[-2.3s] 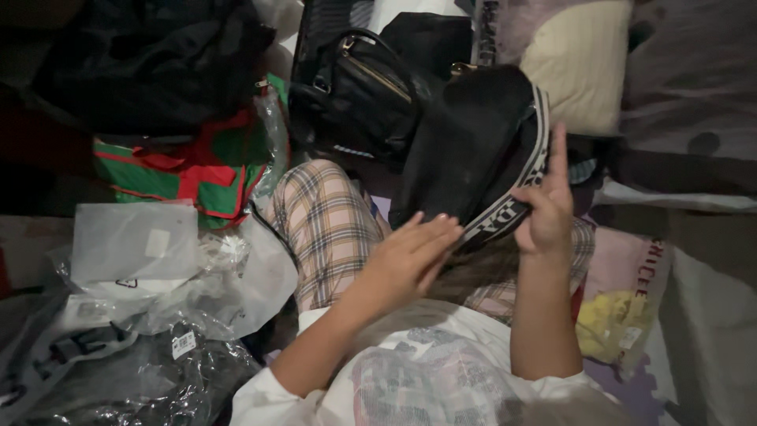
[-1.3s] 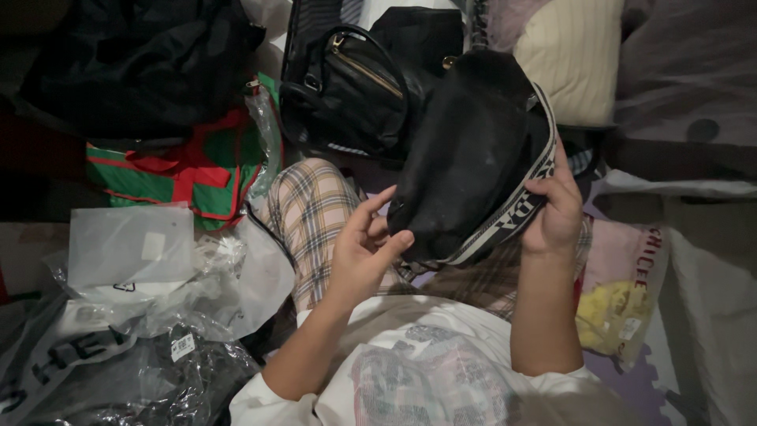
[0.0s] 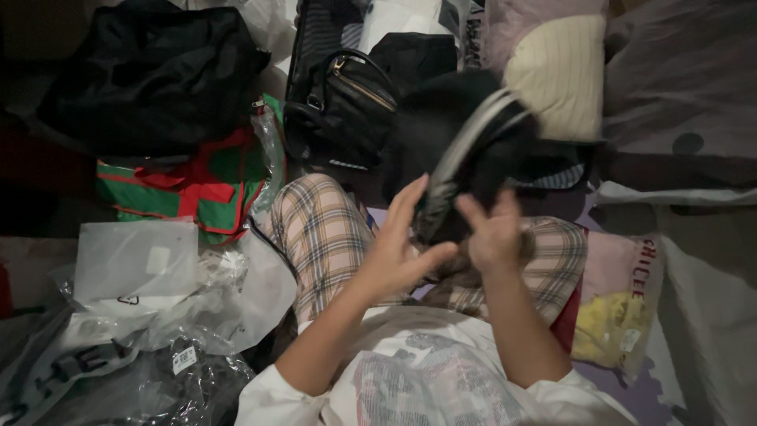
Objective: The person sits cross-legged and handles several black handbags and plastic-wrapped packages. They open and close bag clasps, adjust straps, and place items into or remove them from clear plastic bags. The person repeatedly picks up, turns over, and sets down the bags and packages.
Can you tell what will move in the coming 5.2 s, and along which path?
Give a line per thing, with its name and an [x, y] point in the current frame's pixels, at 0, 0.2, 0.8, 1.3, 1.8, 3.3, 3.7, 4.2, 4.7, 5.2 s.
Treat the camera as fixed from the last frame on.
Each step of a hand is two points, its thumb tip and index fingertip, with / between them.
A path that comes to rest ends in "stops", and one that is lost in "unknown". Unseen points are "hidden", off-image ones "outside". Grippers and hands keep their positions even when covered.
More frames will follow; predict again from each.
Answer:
black Prada belt bag: [461, 151] [437, 170] [336, 150] [319, 187] [369, 187] [319, 219] [344, 212] [318, 214] [324, 216] [332, 216]
left hand: [449, 251]/[422, 183] [428, 230]/[403, 168] [281, 168]/[265, 146] [277, 180]/[233, 155] [221, 191]/[217, 173] [189, 214]/[169, 211] [336, 212]/[321, 175] [390, 213]/[389, 177] [393, 205]/[403, 194] [423, 220]/[419, 189]
right hand: [459, 201]/[476, 168] [434, 230]/[427, 199] [442, 191]/[463, 145] [426, 195]/[418, 190] [576, 170]/[578, 163] [481, 166]/[466, 142] [471, 155]/[472, 124] [481, 155]/[481, 125] [484, 159]/[475, 135] [513, 151]/[490, 135]

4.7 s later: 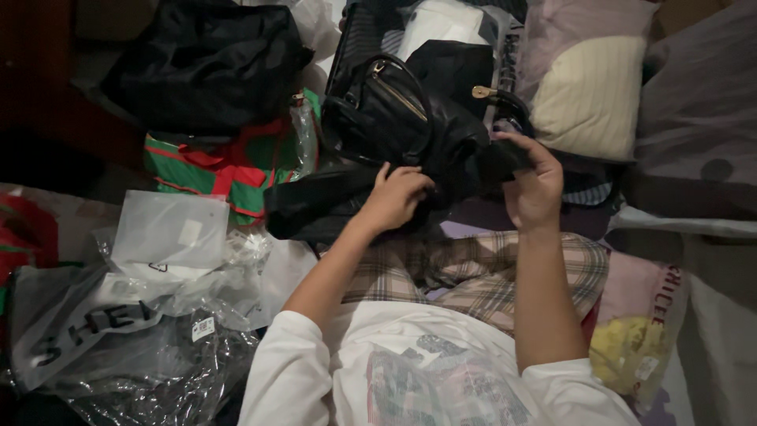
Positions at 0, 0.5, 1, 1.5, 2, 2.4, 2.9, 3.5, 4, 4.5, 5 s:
black Prada belt bag: [349, 204] [358, 204] [360, 199] [380, 201] [337, 204] [371, 202] [373, 194] [378, 178] [388, 180] [398, 184] [413, 183]
left hand: [417, 200]/[428, 190] [448, 217]/[447, 185] [415, 222]/[413, 215] [378, 222]/[344, 137] [424, 222]/[391, 124] [408, 201]/[423, 148] [322, 204]/[313, 171] [285, 135]/[284, 120] [302, 177]/[289, 140] [311, 195]/[301, 171] [320, 196]/[313, 159]
right hand: [518, 161]/[510, 136] [549, 155]/[527, 137] [559, 157]/[535, 140] [499, 169]/[518, 122] [422, 223]/[407, 177] [476, 155]/[451, 142] [580, 103]/[552, 91] [612, 133]/[632, 74] [615, 118]/[633, 105] [605, 118]/[629, 118] [547, 146]/[566, 148]

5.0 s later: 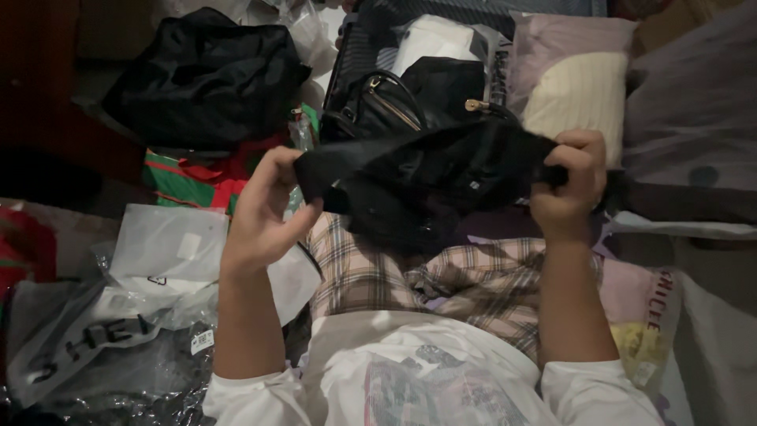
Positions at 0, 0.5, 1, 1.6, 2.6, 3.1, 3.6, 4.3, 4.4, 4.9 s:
black Prada belt bag: [408, 192] [402, 200] [411, 194] [397, 195] [353, 206] [355, 202] [388, 213] [387, 211] [381, 207] [390, 214]
left hand: [318, 206]/[311, 171] [313, 196]/[308, 163] [296, 178]/[276, 150] [346, 178]/[323, 104] [294, 224]/[290, 194] [303, 228]/[291, 183] [363, 239]/[356, 178] [406, 247]/[387, 189] [413, 247]/[398, 190] [404, 238]/[391, 187]
right hand: [537, 154]/[554, 155] [510, 155]/[525, 125] [554, 118]/[556, 85] [429, 188]/[404, 108] [378, 241]/[373, 192] [381, 224]/[390, 196] [415, 228]/[410, 185] [427, 235]/[415, 189] [421, 249]/[409, 182] [414, 242]/[412, 173]

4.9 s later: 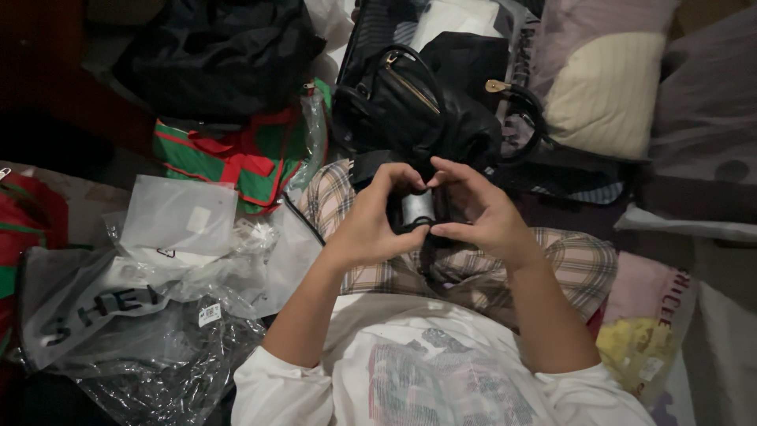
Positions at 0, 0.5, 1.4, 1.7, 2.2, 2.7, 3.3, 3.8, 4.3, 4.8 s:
black Prada belt bag: [412, 204] [412, 205] [442, 203] [457, 198] [448, 207] [403, 193] [405, 206] [412, 204] [416, 200] [435, 202]
left hand: [425, 229]/[414, 175] [423, 224]/[414, 176] [442, 211]/[433, 166] [400, 199]/[411, 155] [416, 203]/[422, 127] [206, 182]/[178, 162] [365, 232]/[354, 180] [435, 266]/[438, 214] [453, 279]/[449, 217] [422, 211]/[416, 169]
right hand: [435, 234]/[436, 161] [430, 233]/[431, 169] [487, 201]/[477, 152] [535, 183]/[532, 135] [435, 190]/[443, 94] [449, 227]/[435, 198] [496, 232]/[483, 210] [458, 266]/[457, 234] [478, 241]/[481, 232] [485, 236]/[477, 182]

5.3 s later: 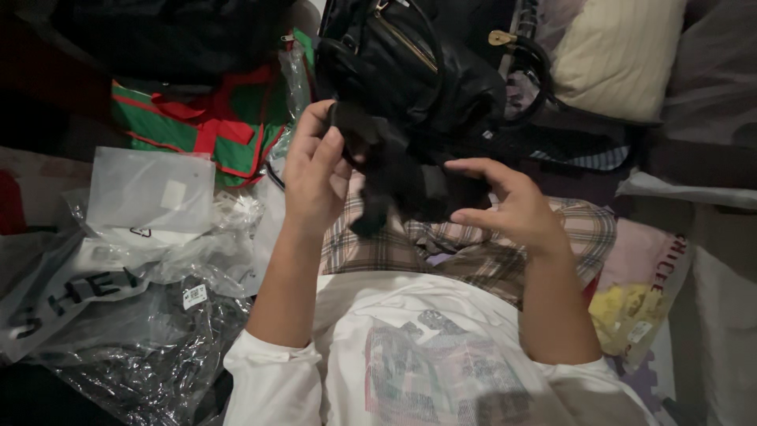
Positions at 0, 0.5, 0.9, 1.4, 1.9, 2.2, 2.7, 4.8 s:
black Prada belt bag: [402, 178] [408, 169] [425, 172] [415, 179] [399, 178] [386, 180] [370, 177] [381, 188]
left hand: [333, 133]/[341, 110] [349, 154]/[368, 123] [392, 145]/[411, 104] [355, 168]/[364, 166] [347, 154]/[358, 145] [99, 210]/[69, 157] outside [442, 129]/[415, 72]
right hand: [454, 221]/[450, 167] [436, 214]/[446, 147] [438, 219]/[430, 166] [485, 199]/[479, 151] [461, 210]/[464, 144] [430, 218]/[437, 155] [418, 200]/[421, 154] [337, 211]/[350, 169]

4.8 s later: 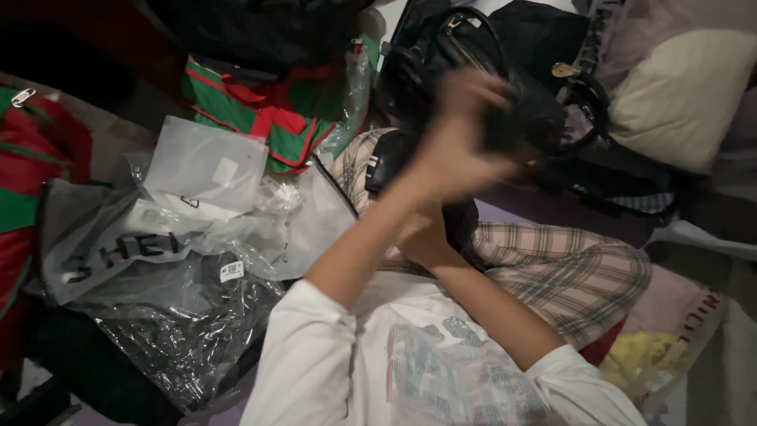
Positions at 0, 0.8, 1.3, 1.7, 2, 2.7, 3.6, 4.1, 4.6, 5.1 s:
black Prada belt bag: [432, 201] [420, 190] [472, 175] [505, 171] [536, 170] [552, 174] [454, 177] [461, 178] [466, 176] [480, 182]
frosted plastic bag with black zipper: [317, 219] [317, 219] [309, 226] [328, 199] [380, 194] [356, 200] [347, 202] stops
frosted plastic bag with white labels: [206, 163] [206, 163] [206, 163] [206, 163] [206, 163] [206, 163] [186, 137] [216, 161] [238, 174] [296, 198]
left hand: [507, 154]/[492, 96] [430, 164]/[432, 159] [326, 187]/[313, 190] [340, 160]/[340, 163] [405, 142]/[399, 143] [419, 209]/[418, 202] [231, 181]/[221, 174] [176, 159]/[158, 131] [166, 168]/[128, 132] [249, 173]/[217, 150]
right hand: [381, 216]/[402, 178] [418, 228]/[422, 190] [464, 174]/[468, 162] [553, 164]/[541, 146] [585, 175]/[570, 156] [592, 168]/[583, 147] [485, 158]/[471, 142] [494, 162]/[478, 145] [503, 163]/[490, 146] [515, 168]/[503, 155]

